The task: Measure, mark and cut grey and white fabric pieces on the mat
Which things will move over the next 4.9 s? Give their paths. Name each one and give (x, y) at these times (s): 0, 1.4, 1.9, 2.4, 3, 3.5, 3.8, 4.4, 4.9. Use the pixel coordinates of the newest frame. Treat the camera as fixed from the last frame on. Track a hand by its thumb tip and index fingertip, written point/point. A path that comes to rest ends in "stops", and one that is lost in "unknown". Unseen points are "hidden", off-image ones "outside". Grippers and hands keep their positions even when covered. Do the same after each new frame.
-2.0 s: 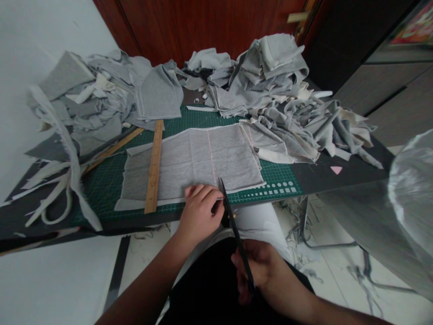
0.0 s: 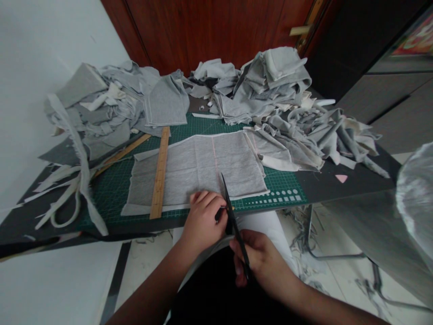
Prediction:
black scissors: (234, 224) (231, 211) (230, 209) (236, 208) (234, 213) (234, 211) (233, 208) (232, 201) (232, 200)
left hand: (224, 209)/(227, 210) (221, 212)/(223, 215) (222, 215)/(224, 215) (229, 199)/(239, 189) (240, 193)/(238, 193) (242, 190)/(235, 207) (242, 186)/(234, 208) (239, 185)/(235, 204) (235, 173)/(232, 175)
right hand: (228, 238)/(232, 251) (223, 223)/(228, 233) (223, 220)/(228, 231) (231, 214)/(233, 227) (225, 220)/(226, 232) (226, 209)/(228, 226) (224, 204)/(226, 221) (223, 196)/(222, 212) (221, 198)/(223, 212)

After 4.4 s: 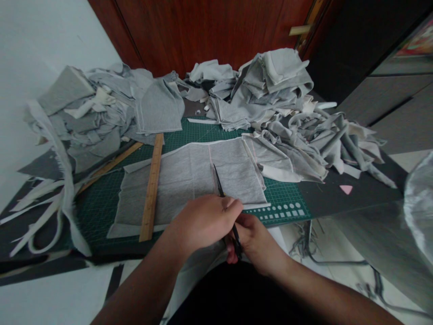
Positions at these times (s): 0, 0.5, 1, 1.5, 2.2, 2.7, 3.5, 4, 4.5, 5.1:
black scissors: (231, 223) (232, 221) (231, 220) (230, 219) (228, 210) (226, 206) (223, 197) (220, 193) (221, 192) (221, 187)
large grey fabric piece: (182, 185) (182, 183) (181, 183) (181, 184) (179, 183) (177, 182) (175, 182) (173, 182) stops
left hand: (238, 204)/(234, 224) (234, 189)/(231, 189) (235, 185)/(232, 185) (232, 184)/(231, 186) (227, 187)/(227, 194) (226, 186)/(227, 191) (225, 172)/(228, 184) (225, 167)/(227, 183) (221, 169)/(222, 177) (225, 159)/(220, 172)
right hand: (222, 219)/(221, 234) (219, 221)/(222, 233) (220, 222)/(222, 235) (218, 217)/(220, 229) (217, 203)/(217, 220) (217, 196)/(219, 215) (213, 184)/(217, 206) (209, 182)/(215, 201) (210, 181)/(216, 201) (207, 178)/(212, 195)

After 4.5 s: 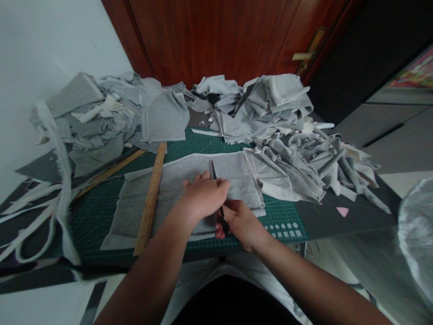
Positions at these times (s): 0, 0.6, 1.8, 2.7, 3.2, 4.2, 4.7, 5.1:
black scissors: (222, 209) (221, 204) (217, 194) (218, 185) (218, 179) (280, 195) (296, 207) (296, 207)
large grey fabric piece: (176, 194) (173, 195) (170, 191) (171, 191) (171, 190) (180, 200) (158, 210) (177, 215)
wooden ruler: (151, 197) (151, 197) (151, 197) (151, 197) (151, 197) (152, 153) (105, 189) (53, 217)
small grey fabric offcut: hidden hidden (236, 171) (236, 171) (236, 171) (268, 192) (273, 193) (273, 193)
left hand: (223, 186)/(222, 192) (227, 175)/(221, 186) (225, 170)/(222, 190) (221, 164)/(219, 175) (222, 159)/(219, 175) (169, 178)/(169, 165) (127, 192)/(135, 181) (97, 202)/(105, 193)
right hand: (212, 199)/(216, 218) (208, 194)/(213, 211) (209, 185)/(209, 195) (207, 177)/(211, 194) (208, 170)/(214, 188) (279, 202)/(281, 203) (227, 230)/(220, 211) (230, 252)/(222, 231)

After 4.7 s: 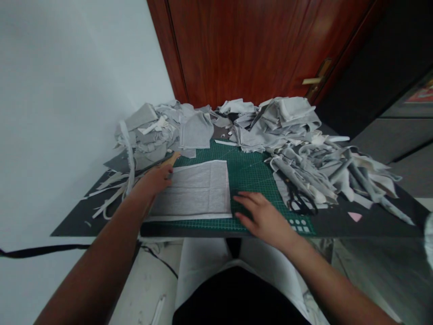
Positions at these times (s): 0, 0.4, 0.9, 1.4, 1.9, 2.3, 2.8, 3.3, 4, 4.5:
large grey fabric piece: (193, 190) (204, 198) (228, 198) (228, 192) (262, 183) (260, 174) (237, 175) (245, 195) (260, 209) (246, 196)
wooden ruler: (161, 173) (139, 184) (147, 188) stops
left hand: (169, 181)/(174, 174) (152, 184)/(157, 179) (216, 235)/(218, 225) (208, 184)/(200, 182) (230, 192)/(229, 187) (193, 160)/(190, 153) (198, 143)/(187, 145) (243, 183)/(250, 172) (243, 206)/(237, 196) (215, 174)/(205, 176)
right hand: (241, 212)/(236, 198) (243, 232)/(237, 215) (253, 236)/(249, 234) (267, 198)/(259, 182) (294, 119)/(310, 120) (354, 122)/(325, 119) (286, 135)/(295, 141) (244, 174)/(245, 168) (269, 193)/(272, 179) (286, 179)/(283, 172)

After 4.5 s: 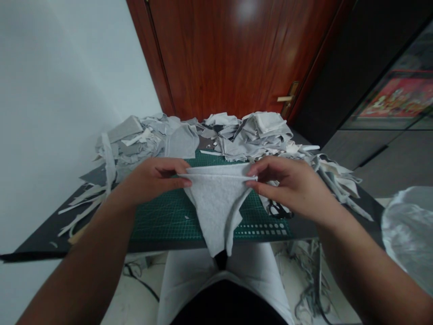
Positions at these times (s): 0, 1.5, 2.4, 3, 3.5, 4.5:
large grey fabric piece: (219, 203) (206, 235) (209, 234) (208, 226) (205, 219) (190, 216)
left hand: (191, 184)/(181, 187) (213, 201)/(208, 203) (215, 204)/(216, 202) (204, 205)/(213, 185) (192, 204)/(199, 181) (207, 172)/(195, 176)
right hand: (251, 185)/(249, 179) (227, 207)/(233, 204) (232, 216)/(238, 213) (236, 205)/(235, 195) (224, 196)/(219, 180) (212, 211)/(219, 195)

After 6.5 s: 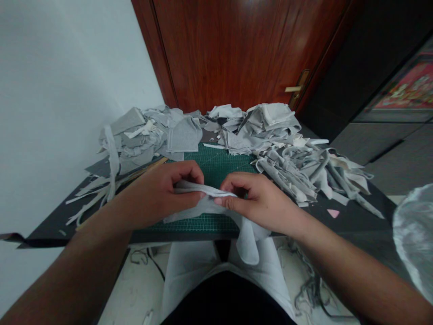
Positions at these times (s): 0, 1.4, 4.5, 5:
large grey fabric piece: (213, 203) (213, 194) (210, 187) (240, 145)
left hand: (205, 197)/(199, 193) (201, 211)/(205, 208) (193, 187)/(199, 185) (136, 138)/(137, 135)
right hand: (216, 202)/(221, 203) (233, 209)/(225, 209) (213, 206)/(206, 199) (243, 142)/(233, 149)

